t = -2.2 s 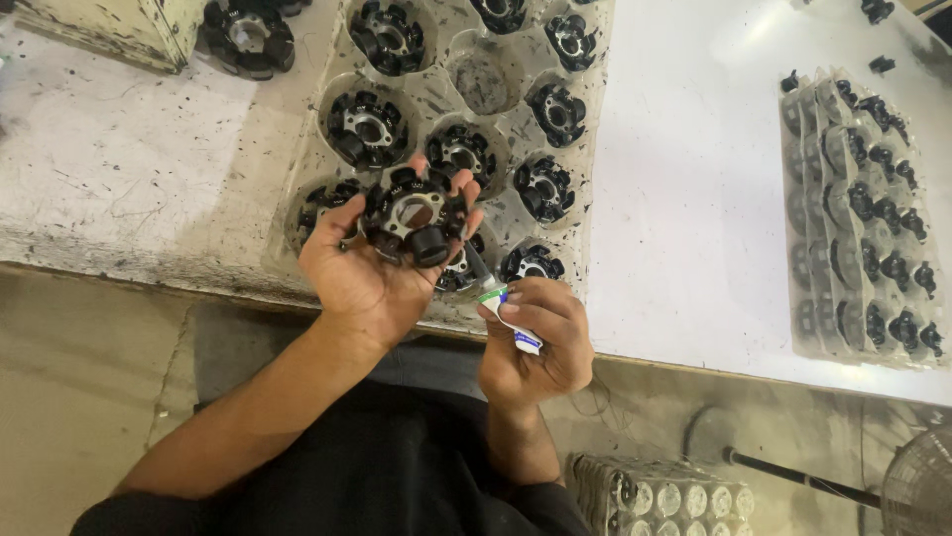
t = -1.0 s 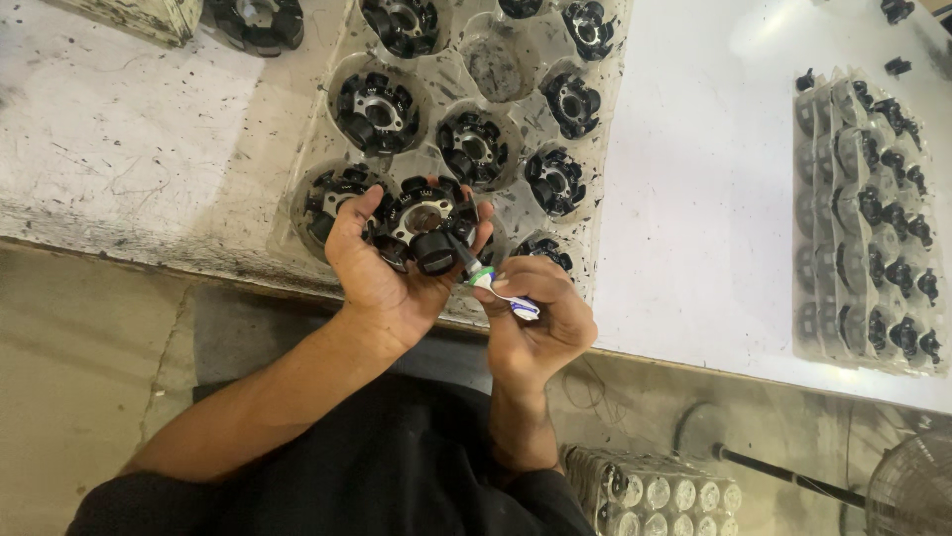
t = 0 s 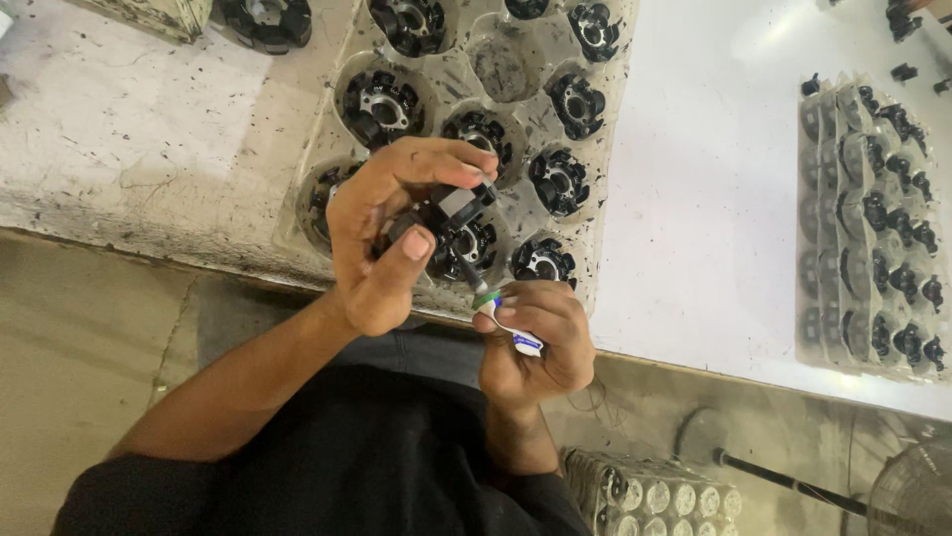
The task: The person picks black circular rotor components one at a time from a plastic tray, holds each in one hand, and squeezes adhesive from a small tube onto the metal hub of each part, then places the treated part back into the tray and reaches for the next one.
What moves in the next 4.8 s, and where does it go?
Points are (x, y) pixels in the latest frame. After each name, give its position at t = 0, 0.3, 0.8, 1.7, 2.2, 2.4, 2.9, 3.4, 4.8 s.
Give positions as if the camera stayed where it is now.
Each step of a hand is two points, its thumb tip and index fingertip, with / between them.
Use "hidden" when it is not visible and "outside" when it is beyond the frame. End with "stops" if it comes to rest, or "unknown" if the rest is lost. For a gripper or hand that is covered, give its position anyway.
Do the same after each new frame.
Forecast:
white and blue adhesive tube: (506, 320) (503, 317) (501, 317) (556, 340) (568, 314) (581, 309) (583, 314) (559, 284) (517, 266)
black rotor with metal hub: (442, 213) (438, 227) (442, 218) (424, 141) (515, 51) (512, 55) (504, 63) stops
black rotor with metal hub: (527, 6) hidden hidden hidden hidden hidden hidden (486, 80) (493, 158)
left hand: (423, 232)/(458, 181) (436, 244)/(476, 187) (435, 228)/(469, 187) (374, 88)/(428, 77) (533, 7)/(519, 8) unknown
right hand: (486, 296)/(508, 312) (489, 297)/(508, 308) (488, 300)/(505, 312) (530, 334)/(561, 335) (541, 296)/(579, 284) (555, 291)/(580, 278) (557, 301)/(586, 287) (531, 274)/(553, 258) (494, 251)/(511, 243)

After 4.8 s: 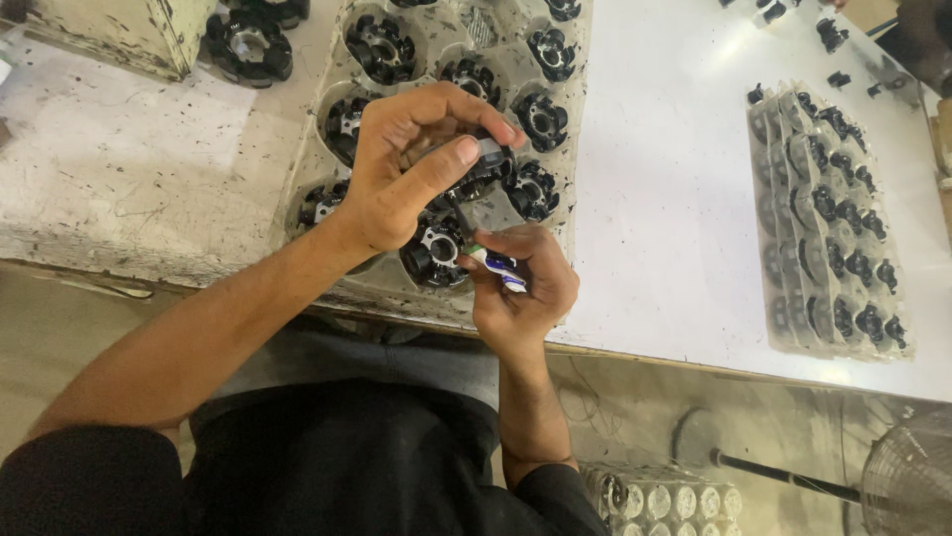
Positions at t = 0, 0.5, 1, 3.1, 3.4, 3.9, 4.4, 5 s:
white and blue adhesive tube: (495, 265) (494, 269) (518, 268) (619, 275) (629, 259) (601, 170) (542, 149) (532, 162)
black rotor with metal hub: (464, 164) (465, 167) (456, 173) hidden (488, 25) stops
black rotor with metal hub: (541, 119) (541, 119) (541, 119) (541, 119) (541, 119) outside (489, 52) (500, 73)
left hand: (466, 150)/(495, 139) (464, 143)/(494, 132) (407, 122)/(468, 129) unknown
right hand: (473, 253)/(488, 243) (472, 257)/(487, 250) (486, 251)/(516, 243) (603, 260)/(612, 256) (614, 240)/(624, 237) (585, 162)/(591, 143) (516, 145)/(525, 124) (507, 156)/(515, 144)

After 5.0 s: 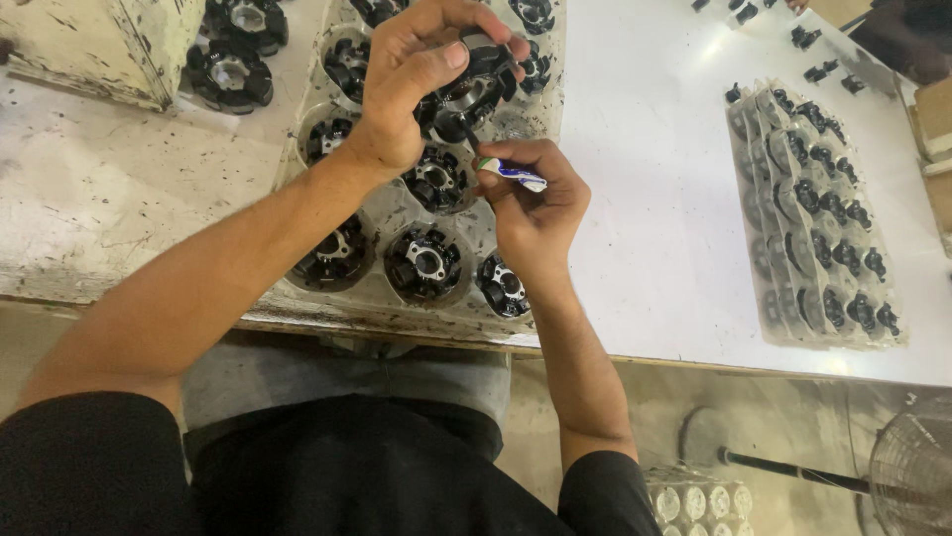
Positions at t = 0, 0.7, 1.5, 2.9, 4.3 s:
white and blue adhesive tube: (509, 173) (507, 191) (520, 206) (554, 215) (647, 248)
black rotor with metal hub: (469, 89) (467, 100) (443, 125) (448, 146) (523, 133)
left hand: (455, 60)/(500, 43) (449, 63)/(494, 50) (400, 81)/(449, 87) (408, 97)/(454, 110) (578, 81)/(554, 87)
right hand: (485, 168)/(490, 156) (488, 186)/(491, 174) (489, 192)/(503, 184) (528, 207)/(531, 195) (634, 233)/(637, 224)

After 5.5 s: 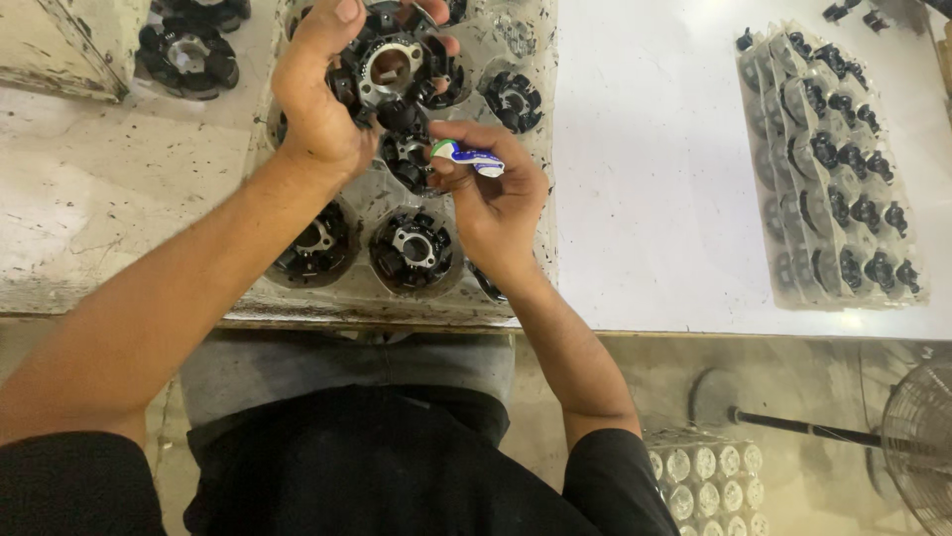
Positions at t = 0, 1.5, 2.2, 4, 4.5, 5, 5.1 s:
white and blue adhesive tube: (466, 156) (499, 183) (495, 198) (602, 318) (595, 319) (606, 309) (640, 312)
black rotor with metal hub: (390, 70) (389, 108) (406, 126) (516, 26) stops
left hand: (342, 6)/(406, 8) (330, 61)/(389, 66) (353, 78)/(413, 85) unknown
right hand: (442, 155)/(442, 133) (467, 174)/(472, 158) (463, 184)/(467, 174) (593, 307)/(602, 300) (583, 307)/(596, 302) (599, 293)/(616, 287) (627, 293)/(639, 287)

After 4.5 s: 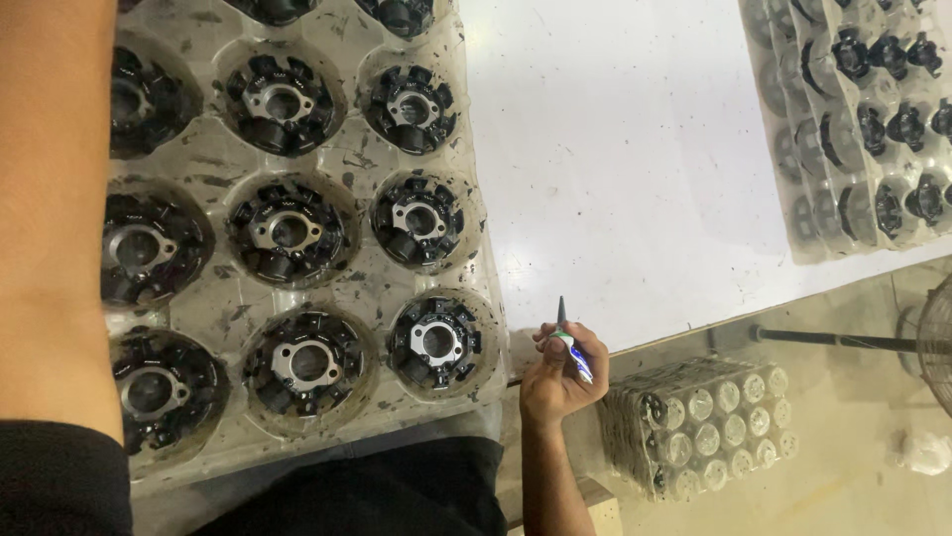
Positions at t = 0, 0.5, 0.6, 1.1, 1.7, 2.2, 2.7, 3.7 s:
white and blue adhesive tube: (573, 353) (583, 343) (621, 358) (512, 387) (342, 269) (359, 321) (348, 329) (364, 354)
black rotor with metal hub: hidden outside (174, 10) (116, 258) (99, 192) (77, 309) (87, 324) (108, 306)
right hand: (557, 340)/(572, 329) (572, 324)/(592, 314) (602, 335)/(616, 324) (474, 375)/(471, 348) (302, 269)/(278, 253) (317, 311)/(299, 309) (325, 312)/(281, 325) (319, 336)/(294, 333)

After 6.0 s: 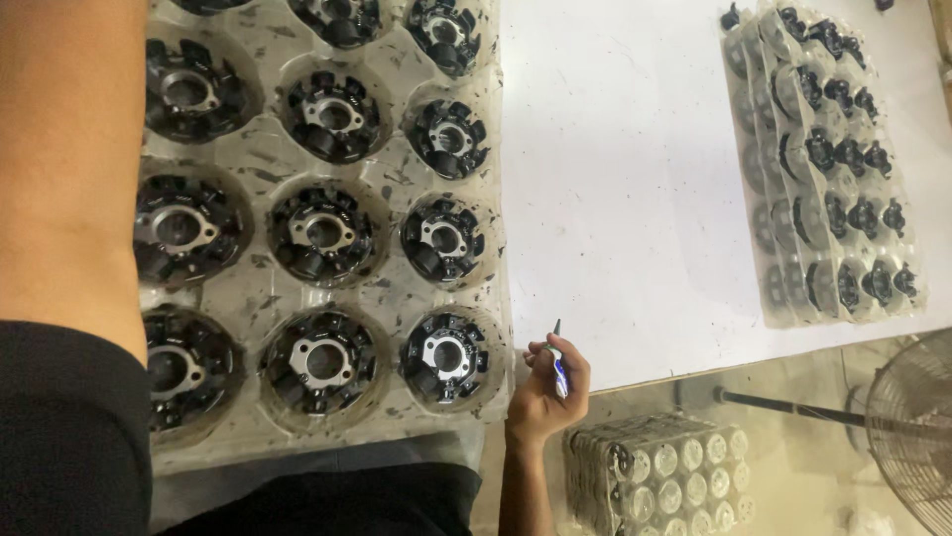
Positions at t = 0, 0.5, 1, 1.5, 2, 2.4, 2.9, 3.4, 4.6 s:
white and blue adhesive tube: (558, 369) (551, 376) (573, 371) (527, 396) (352, 414) (330, 396) (323, 401) (321, 403) (344, 437)
black rotor with metal hub: hidden hidden (365, 15) (15, 192) (29, 447) (4, 445) (34, 399) (36, 361) (119, 395)
right hand: (547, 352)/(553, 340) (542, 355)/(548, 344) (564, 353)/(574, 340) (497, 396)/(504, 363) (302, 402)/(290, 390) (286, 375)/(270, 376) (286, 373)/(257, 383) (274, 383)/(270, 368) (287, 417)/(287, 411)

